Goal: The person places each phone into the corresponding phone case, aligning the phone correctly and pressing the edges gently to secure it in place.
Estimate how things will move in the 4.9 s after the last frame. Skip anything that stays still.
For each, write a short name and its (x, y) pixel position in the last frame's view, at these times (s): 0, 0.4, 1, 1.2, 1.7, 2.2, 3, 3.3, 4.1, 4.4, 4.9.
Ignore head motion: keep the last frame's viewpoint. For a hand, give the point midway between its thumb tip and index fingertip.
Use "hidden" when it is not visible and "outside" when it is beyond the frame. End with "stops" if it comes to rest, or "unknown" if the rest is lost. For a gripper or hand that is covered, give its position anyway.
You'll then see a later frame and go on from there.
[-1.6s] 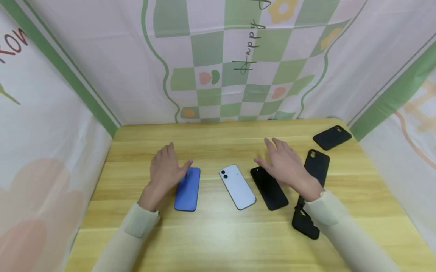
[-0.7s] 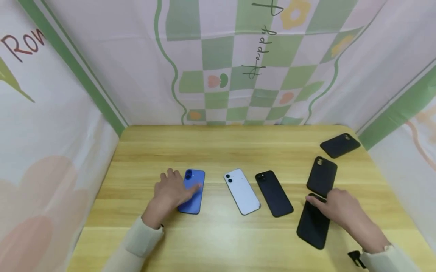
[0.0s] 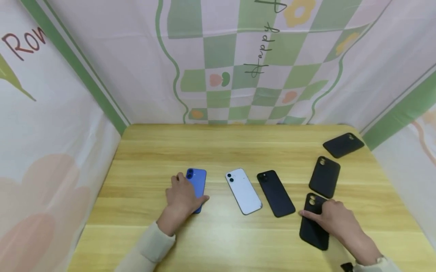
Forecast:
blue phone: (195, 190) (194, 190) (192, 189) (193, 188) (193, 187) (195, 187) (192, 181) (195, 176) (219, 176) (221, 177) (224, 183)
black phone case: (315, 221) (319, 221) (322, 221) (323, 221) (324, 217) (322, 208) (308, 178) (294, 169) (251, 152) (242, 152) (229, 155)
left hand: (204, 189) (203, 189) (201, 189) (201, 188) (202, 186) (203, 183) (202, 176) (203, 168) (225, 161) (227, 161) (222, 154)
right hand: (322, 217) (323, 217) (324, 215) (325, 214) (327, 204) (326, 201) (313, 176) (300, 166) (258, 143) (250, 144) (238, 145)

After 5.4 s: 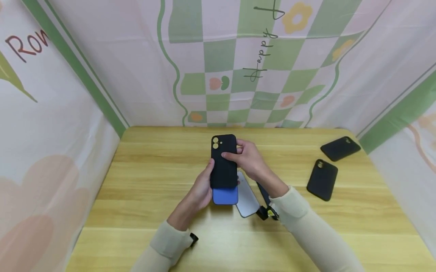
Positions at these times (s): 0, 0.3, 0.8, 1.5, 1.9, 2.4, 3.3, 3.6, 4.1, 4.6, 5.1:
blue phone: (225, 189) (225, 189) (225, 181) (223, 178) (223, 176) (225, 179) (226, 181) (227, 182) (228, 183) hidden hidden
black phone case: (223, 162) (224, 165) (224, 170) (223, 174) (223, 175) (225, 179) (226, 181) (227, 182) (228, 183) (228, 182) (223, 174)
left hand: (227, 157) (229, 159) (229, 159) (228, 161) (228, 162) (232, 165) (235, 168) (236, 169) (237, 171) (237, 172) (231, 164)
right hand: (231, 149) (231, 153) (233, 156) (237, 157) (241, 154) (238, 153) (240, 155) (241, 156) (242, 157) (242, 158) (240, 163)

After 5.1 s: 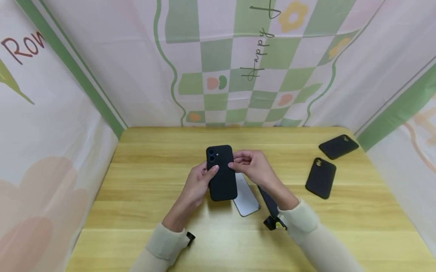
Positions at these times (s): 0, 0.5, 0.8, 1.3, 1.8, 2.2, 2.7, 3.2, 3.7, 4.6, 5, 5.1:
black phone case: (221, 173) (223, 176) (223, 175) (220, 170) (219, 168) (216, 164) (216, 165) (218, 164) (221, 171) (214, 156) stops
left hand: (229, 163) (231, 167) (227, 165) (224, 161) (222, 158) (220, 155) (219, 155) (221, 154) (225, 161) (215, 148) stops
right hand: (239, 162) (241, 165) (239, 164) (238, 169) (237, 172) (236, 175) (236, 175) (240, 174) (244, 177) (238, 166) (235, 168) (235, 168)

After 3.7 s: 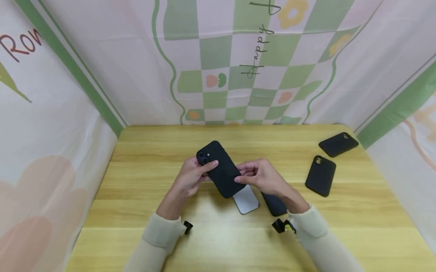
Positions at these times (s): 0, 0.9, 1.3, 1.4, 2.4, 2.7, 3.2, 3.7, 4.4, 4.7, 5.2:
black phone case: (221, 169) (214, 155) (213, 154) (213, 154) (213, 156) (215, 157) (216, 165) (215, 171) (209, 173) (203, 179) (196, 187)
left hand: (225, 160) (214, 146) (213, 146) (213, 146) (214, 148) (216, 150) (222, 155) (222, 160) (212, 169) (207, 175) (199, 183)
right hand: (244, 175) (238, 165) (235, 167) (234, 167) (234, 172) (235, 172) (236, 170) (233, 172) (226, 175) (220, 180) (213, 188)

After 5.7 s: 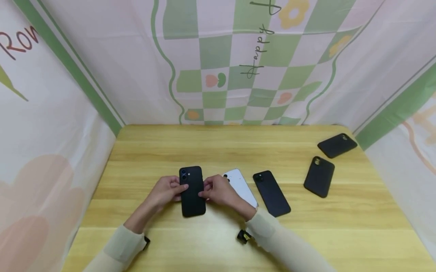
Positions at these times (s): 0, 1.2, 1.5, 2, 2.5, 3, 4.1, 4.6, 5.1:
left hand: (195, 187) (190, 190) (190, 190) (189, 190) (189, 190) (186, 182) (235, 171) (250, 176) (257, 180)
right hand: (209, 194) (207, 195) (207, 195) (207, 195) (208, 196) (227, 184) (323, 175) (323, 178) (322, 179)

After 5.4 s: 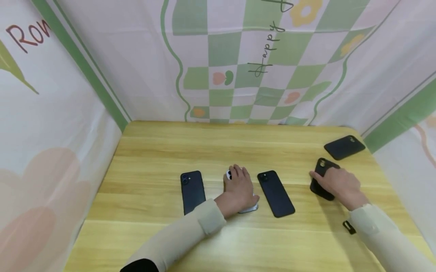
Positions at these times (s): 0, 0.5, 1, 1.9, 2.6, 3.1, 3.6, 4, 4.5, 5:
white phone: (242, 190) (233, 186) (231, 186) (235, 184) (234, 183) (234, 181) (230, 175) (230, 170) (233, 169) (236, 169)
black phone case: (325, 179) (325, 178) (325, 178) (324, 177) (324, 176) (323, 175) (318, 168) (305, 160) (286, 154) (260, 153)
left hand: (261, 181) (251, 178) (242, 191) (241, 184) (245, 181) (247, 174) (243, 169) (242, 162) (243, 159) (244, 158)
right hand: (329, 182) (330, 182) (331, 183) (332, 179) (332, 177) (333, 171) (327, 170) (316, 153) (293, 150) (268, 149)

